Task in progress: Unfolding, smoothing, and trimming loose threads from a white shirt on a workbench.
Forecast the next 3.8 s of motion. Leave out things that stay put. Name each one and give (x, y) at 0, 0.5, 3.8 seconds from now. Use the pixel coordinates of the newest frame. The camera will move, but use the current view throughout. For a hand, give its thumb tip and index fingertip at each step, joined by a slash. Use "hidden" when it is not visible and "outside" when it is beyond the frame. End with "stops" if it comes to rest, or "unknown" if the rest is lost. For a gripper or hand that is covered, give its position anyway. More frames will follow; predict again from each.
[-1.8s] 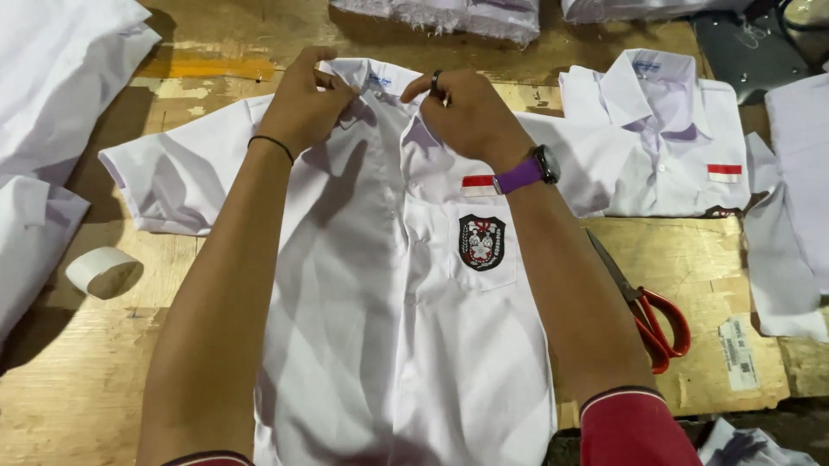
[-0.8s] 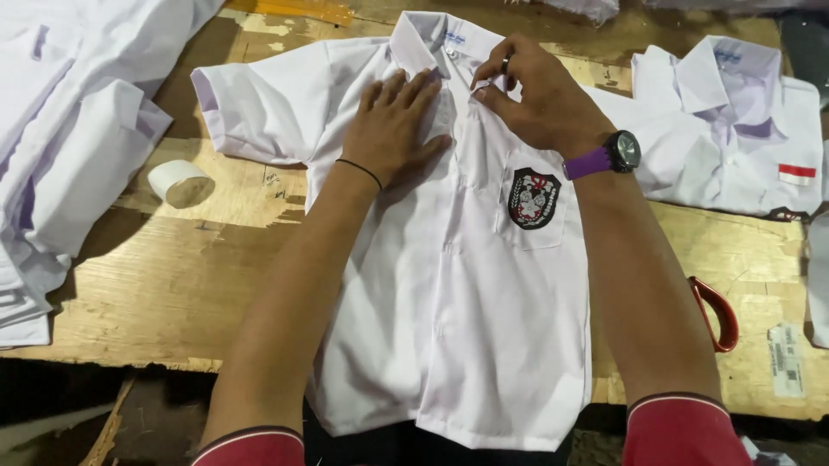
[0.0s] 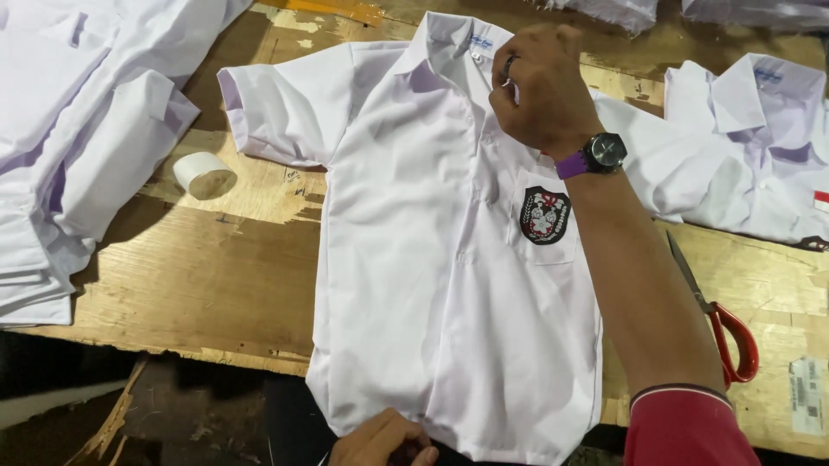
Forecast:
left hand: (433, 441)/(427, 445) (412, 399)/(420, 431) (436, 436)/(453, 439)
right hand: (512, 89)/(507, 92) (457, 75)/(475, 87) (486, 116)/(529, 102)

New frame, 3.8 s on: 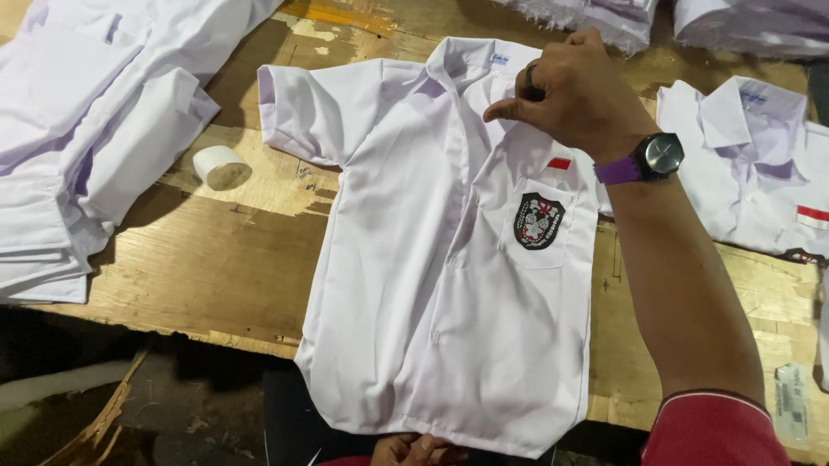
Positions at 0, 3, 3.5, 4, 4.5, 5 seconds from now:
right hand: (490, 123)/(530, 112) (466, 84)/(486, 94) (476, 81)/(491, 103) (472, 104)/(474, 109) (591, 134)/(586, 87) (544, 143)/(556, 147)

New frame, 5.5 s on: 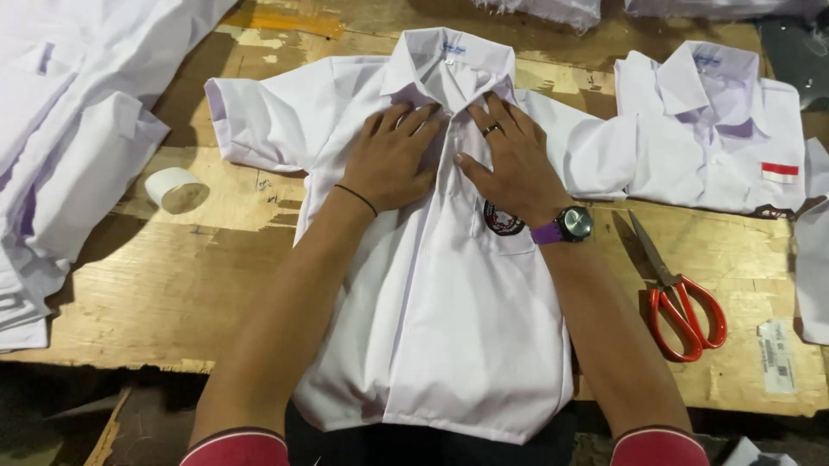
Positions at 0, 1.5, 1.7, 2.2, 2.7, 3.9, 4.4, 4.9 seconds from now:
white short-sleeved shirt with crest badge: (431, 227) (432, 216) (431, 219) (423, 224) (414, 205) (429, 220) (428, 224) (425, 225)
left hand: (431, 167)/(441, 122) (459, 158)/(448, 101) (458, 150)/(447, 102) (441, 177)/(429, 130) (349, 287)/(353, 244) outside/(440, 429) (422, 423)/(409, 395) (438, 423)/(433, 421)
right hand: (461, 153)/(472, 109) (481, 131)/(495, 137) (468, 144)/(472, 123) (468, 145)/(472, 122) (515, 306)/(524, 272) (554, 449)/(542, 429) (541, 346)/(546, 341) (567, 457)/(605, 448)

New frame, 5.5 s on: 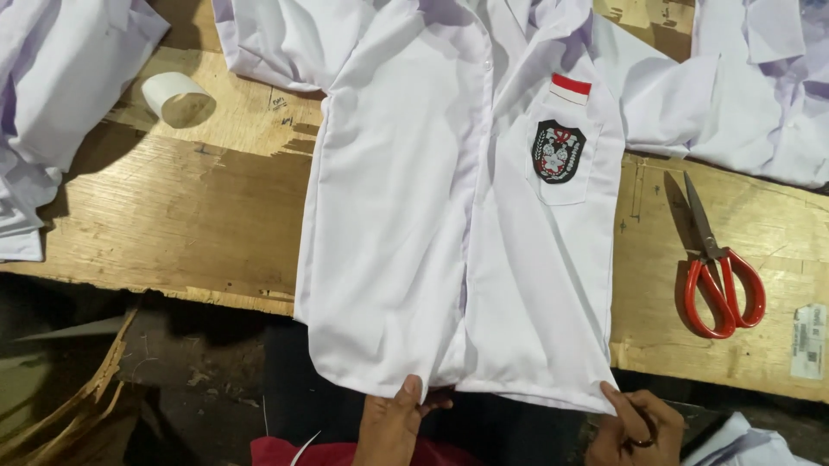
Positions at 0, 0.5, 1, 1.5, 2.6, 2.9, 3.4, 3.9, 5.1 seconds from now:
left hand: (413, 375)/(411, 343) (430, 383)/(420, 350) (442, 395)/(417, 359) (309, 377)/(316, 372) (326, 374)/(319, 358) (352, 402)/(294, 342) (277, 375)/(273, 352) (278, 389)/(283, 359) (275, 372)/(252, 354)
right hand: (628, 413)/(608, 388) (518, 380)/(503, 378) (481, 404)/(485, 382) (612, 383)/(610, 363) (606, 399)/(612, 381) (520, 421)/(517, 374) (460, 378)/(459, 384) (440, 400)/(437, 395) (434, 455)/(435, 446)

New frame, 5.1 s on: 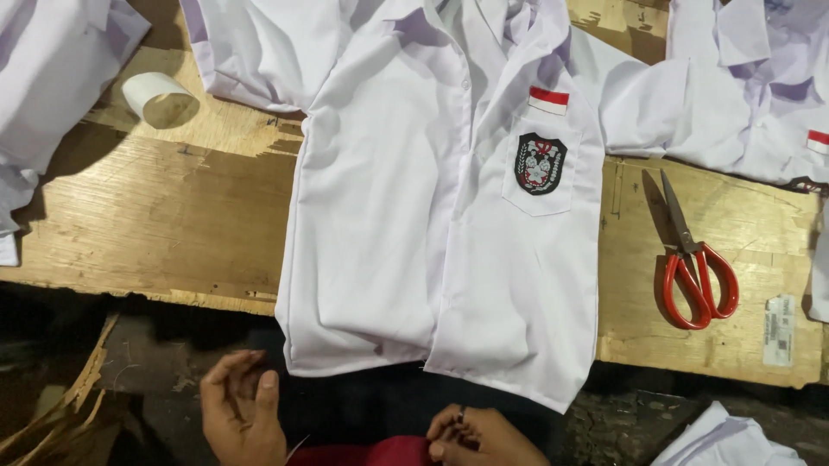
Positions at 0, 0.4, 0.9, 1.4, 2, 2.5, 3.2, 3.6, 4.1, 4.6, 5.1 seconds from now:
left hand: (267, 372)/(243, 355) (399, 354)/(405, 331) (432, 305)/(454, 291) (448, 306)/(460, 298) (446, 309)/(454, 297) (439, 303)/(460, 285) (416, 21)/outside (470, 4)/outside (474, 3)/outside (454, 8)/outside outside/(450, 21)
right hand: (429, 449)/(429, 441) (441, 336)/(463, 317) (478, 315)/(471, 313) (484, 311)/(483, 306) (468, 314)/(470, 301) (468, 310)/(469, 300) (569, 49)/outside (509, 23)/(501, 9) (487, 24)/(491, 12) (499, 28)/(497, 13) (493, 28)/(492, 20)

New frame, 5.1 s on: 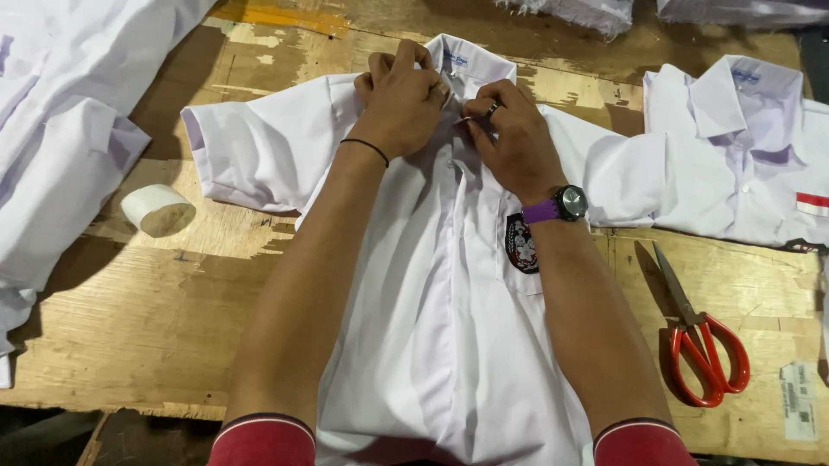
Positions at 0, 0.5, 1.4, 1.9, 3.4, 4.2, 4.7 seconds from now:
left hand: (432, 89)/(432, 112) (425, 99)/(440, 88) (463, 116)/(456, 112) (449, 111)/(447, 91) (468, 117)/(469, 108) (476, 128)/(468, 122) (464, 123)/(469, 123)
right hand: (472, 120)/(471, 114) (475, 117)/(471, 96) (471, 116)/(467, 111) (470, 117)/(465, 107) (476, 114)/(482, 119) (476, 129)/(482, 117) (485, 137)/(484, 117)

